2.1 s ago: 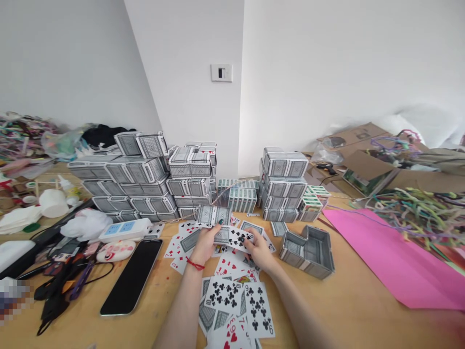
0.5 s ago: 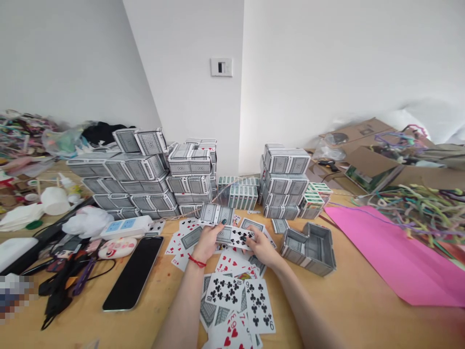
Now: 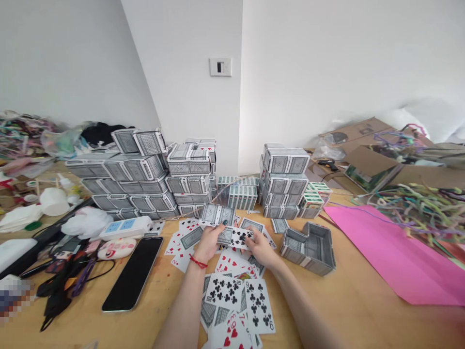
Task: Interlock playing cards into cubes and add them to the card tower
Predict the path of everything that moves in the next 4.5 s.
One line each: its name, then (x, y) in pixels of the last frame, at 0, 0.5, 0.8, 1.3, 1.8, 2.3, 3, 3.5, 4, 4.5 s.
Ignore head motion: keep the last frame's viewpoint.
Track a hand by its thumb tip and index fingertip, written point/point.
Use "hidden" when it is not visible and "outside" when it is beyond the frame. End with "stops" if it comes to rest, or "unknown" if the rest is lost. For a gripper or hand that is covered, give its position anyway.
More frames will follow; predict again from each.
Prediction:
interlocked playing card panel: (225, 225) (224, 225) (226, 226) (228, 226) (230, 224) (227, 217) (237, 221) (239, 247) (236, 249) (234, 246)
left hand: (228, 225)/(230, 223) (229, 226)/(231, 225) (230, 225)/(233, 226) (234, 227)/(236, 225) (229, 225)/(232, 227) (234, 228)/(234, 220) (216, 218)/(223, 210) (235, 235)/(240, 230) (232, 239)/(238, 235) (232, 237)/(237, 230)
right hand: (242, 237)/(243, 236) (242, 236)/(243, 237) (241, 237)/(243, 236) (238, 237)/(240, 235) (242, 233)/(243, 232) (243, 240)/(242, 240) (256, 225)/(255, 222) (251, 226)/(251, 223) (252, 226)/(249, 227) (252, 226)/(249, 227)

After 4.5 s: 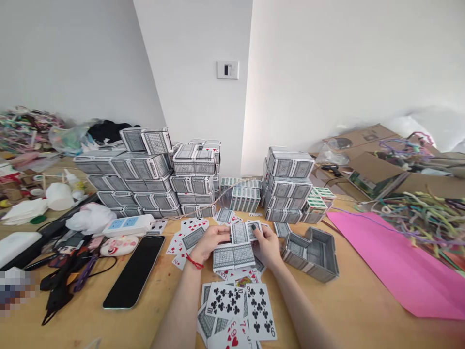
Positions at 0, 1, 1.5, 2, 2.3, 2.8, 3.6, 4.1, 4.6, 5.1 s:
interlocked playing card panel: (235, 248) (233, 243) (232, 243) (233, 243) (232, 244) (233, 245) (231, 245) (230, 246) (226, 247) (225, 247)
left hand: (235, 239)/(239, 231) (232, 235)/(236, 228) (231, 234)/(236, 229) (230, 230)/(234, 228) (230, 231)/(234, 229) (230, 231)/(234, 230) (229, 232)/(233, 230) (229, 232)/(232, 232) (224, 234)/(227, 232) (223, 234)/(227, 233)
right hand: (254, 229)/(251, 229) (253, 230)/(252, 234) (251, 230)/(257, 241) (253, 230)/(257, 239) (252, 230)/(257, 242) stops

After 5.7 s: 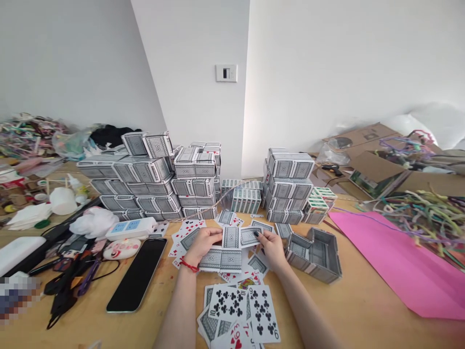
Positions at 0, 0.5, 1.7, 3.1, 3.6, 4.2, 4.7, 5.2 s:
interlocked playing card panel: (228, 250) (228, 250) (230, 250) (232, 251) (232, 250) (233, 251) (234, 249) (238, 244)
left hand: (226, 236)/(230, 236) (226, 236)/(231, 236) (228, 235)/(233, 236) (232, 235)/(237, 237) (230, 234)/(233, 237) (232, 235)/(233, 241) (234, 236)/(234, 239) (233, 228)/(232, 235)
right hand: (256, 232)/(261, 244) (257, 233)/(260, 244) (253, 233)/(257, 245) (246, 234)/(251, 247) (248, 234)/(251, 244) (249, 234)/(251, 241) (245, 235)/(250, 244) (251, 232)/(254, 231)

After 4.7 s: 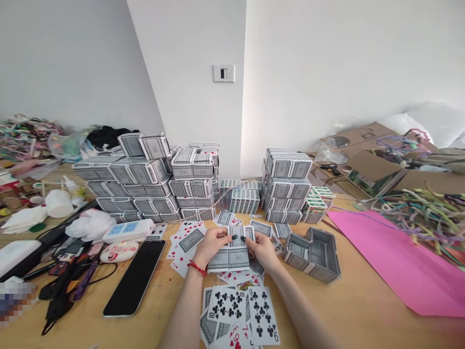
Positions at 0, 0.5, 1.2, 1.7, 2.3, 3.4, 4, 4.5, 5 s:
interlocked playing card panel: (233, 250) (236, 245) (242, 226) (240, 227) (233, 224) stops
left hand: (233, 237)/(232, 239) (231, 229)/(230, 236) (227, 230)/(240, 234) (230, 233)/(235, 227) (230, 232)/(231, 230) (231, 230)/(230, 229) (236, 233)/(235, 229) stops
right hand: (243, 236)/(249, 244) (250, 232)/(253, 231) (262, 226)/(253, 231) (253, 230)/(249, 227) (247, 236)/(245, 242) (253, 232)/(246, 235) (253, 234)/(248, 231) (250, 235)/(247, 235) (248, 236)/(247, 238)

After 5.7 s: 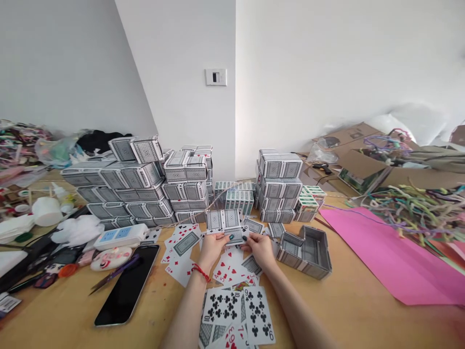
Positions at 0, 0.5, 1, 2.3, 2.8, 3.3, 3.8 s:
right hand: (243, 237)/(243, 241) (242, 234)/(240, 237) (241, 241)/(238, 231) (237, 242)/(240, 240) (234, 243)/(234, 247) (235, 240)/(234, 249) (235, 244)/(236, 252)

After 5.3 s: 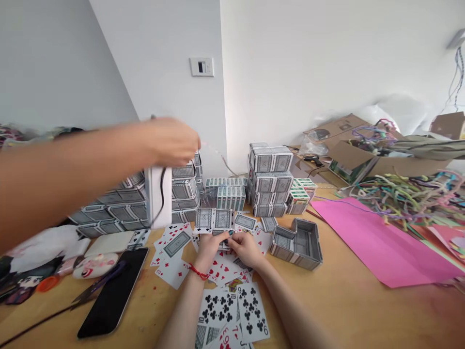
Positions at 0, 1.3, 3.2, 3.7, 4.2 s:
closed grey playing card box: hidden (305, 214) (280, 188) (277, 195) (278, 197)
right hand: (228, 241)/(232, 252) (226, 239)/(231, 252) (280, 194)/(279, 189) (276, 198)/(284, 189) (276, 206)/(278, 189)

